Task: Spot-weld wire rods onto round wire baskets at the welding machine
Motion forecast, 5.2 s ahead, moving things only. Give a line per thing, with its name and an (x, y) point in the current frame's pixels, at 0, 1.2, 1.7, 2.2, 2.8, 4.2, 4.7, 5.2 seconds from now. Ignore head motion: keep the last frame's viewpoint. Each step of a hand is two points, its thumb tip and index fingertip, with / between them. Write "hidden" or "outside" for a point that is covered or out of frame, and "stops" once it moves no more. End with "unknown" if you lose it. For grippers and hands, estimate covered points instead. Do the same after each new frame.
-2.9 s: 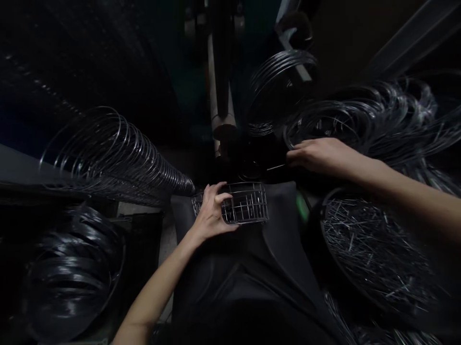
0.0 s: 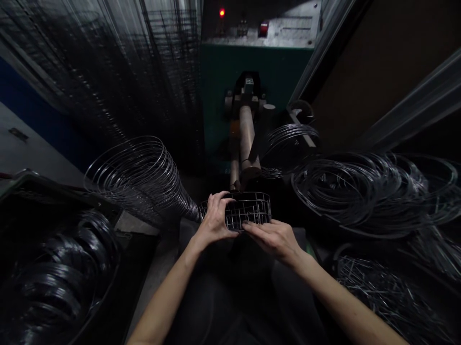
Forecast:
round wire basket: (243, 211) (240, 207) (239, 209) (236, 205) (234, 197) (230, 191) (170, 176) (11, 135)
left hand: (238, 231)/(234, 201) (236, 222)/(234, 192) (237, 217)/(230, 184) (237, 209)/(228, 178) (234, 198)/(226, 170) (223, 180)/(223, 181) unknown
right hand: (253, 230)/(243, 226) (248, 219)/(241, 216) (246, 212)/(241, 207) (244, 205)/(240, 200) (249, 191)/(251, 191) (248, 165)/(248, 167) (245, 182)/(233, 186) (254, 225)/(247, 227)

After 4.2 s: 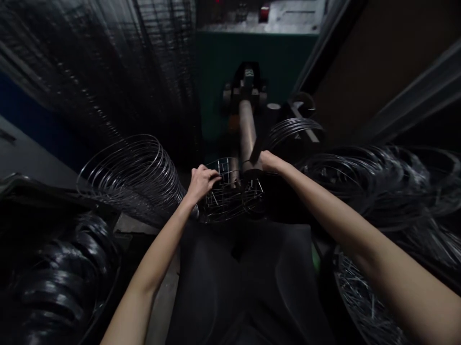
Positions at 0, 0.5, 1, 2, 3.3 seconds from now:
round wire basket: (230, 190) (167, 178) outside hidden hidden
round wire basket: hidden hidden (242, 247) (247, 255) (247, 255)
right hand: (248, 162)/(248, 165) (246, 180)/(234, 184) (257, 225)/(250, 226) (301, 244)/(292, 242) unknown

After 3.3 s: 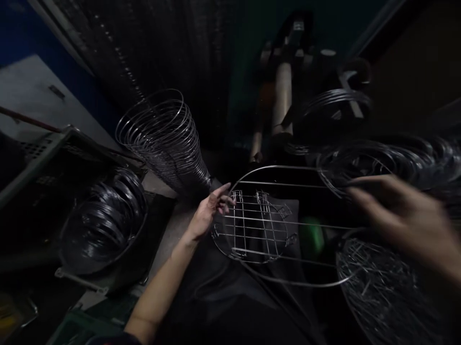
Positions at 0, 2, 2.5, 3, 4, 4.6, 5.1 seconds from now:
round wire basket: (252, 226) (252, 226) (252, 226) (252, 226) (255, 217) (248, 216) (253, 218)
oval wire grid: hidden (262, 218) (262, 218) (261, 217) (257, 216) (252, 215) (255, 218)
left hand: (212, 191)/(226, 185) (180, 219)/(176, 215) (107, 237)/(102, 240) (84, 228)/(87, 223) (226, 236)/(231, 227) (213, 209)/(211, 201) (220, 204)/(218, 197)

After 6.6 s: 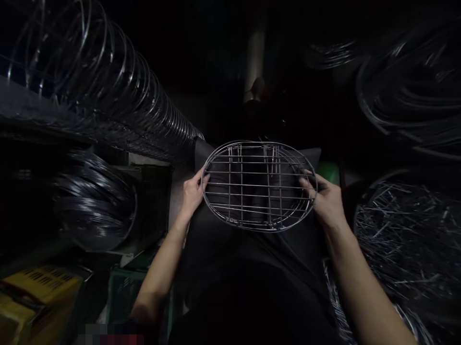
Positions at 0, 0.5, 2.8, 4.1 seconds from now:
round wire basket: (259, 186) (261, 182) (247, 157) (258, 145)
left hand: (209, 174)/(208, 163) (200, 173)/(199, 158) (240, 188)/(245, 143) (241, 170)/(243, 127)
right hand: (299, 178)/(298, 170) (315, 181)/(309, 174) (455, 211)/(445, 210) (266, 169)/(256, 159)

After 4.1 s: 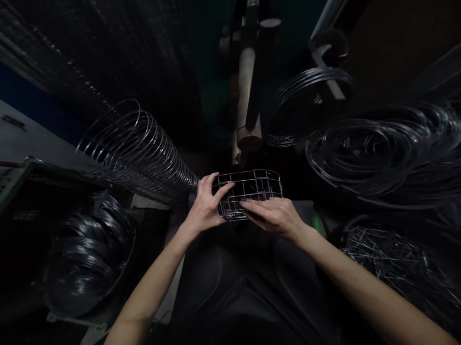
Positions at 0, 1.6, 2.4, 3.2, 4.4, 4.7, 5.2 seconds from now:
round wire basket: (246, 195) (241, 174) (244, 184) (247, 197) (247, 187) (244, 176) (236, 167)
left hand: (232, 212)/(232, 183) (225, 187)/(229, 154) unknown
right hand: (248, 211)/(242, 203) (252, 176)/(249, 176) (293, 218)/(284, 223) (245, 214)/(240, 206) (249, 190)/(238, 183) (251, 177)/(247, 176) (276, 171)/(276, 165)

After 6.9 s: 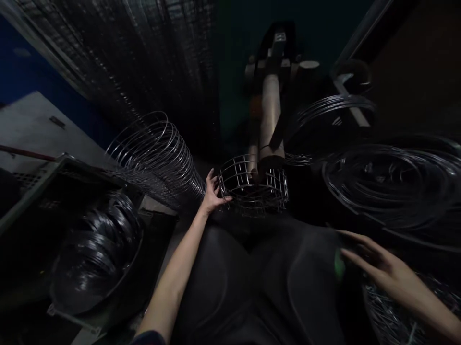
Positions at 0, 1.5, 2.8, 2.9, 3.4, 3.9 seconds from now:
round wire basket: (252, 186) (255, 207) (251, 196) (252, 193) (249, 185) hidden
left hand: (231, 201)/(212, 171) (239, 223)/(235, 189) unknown

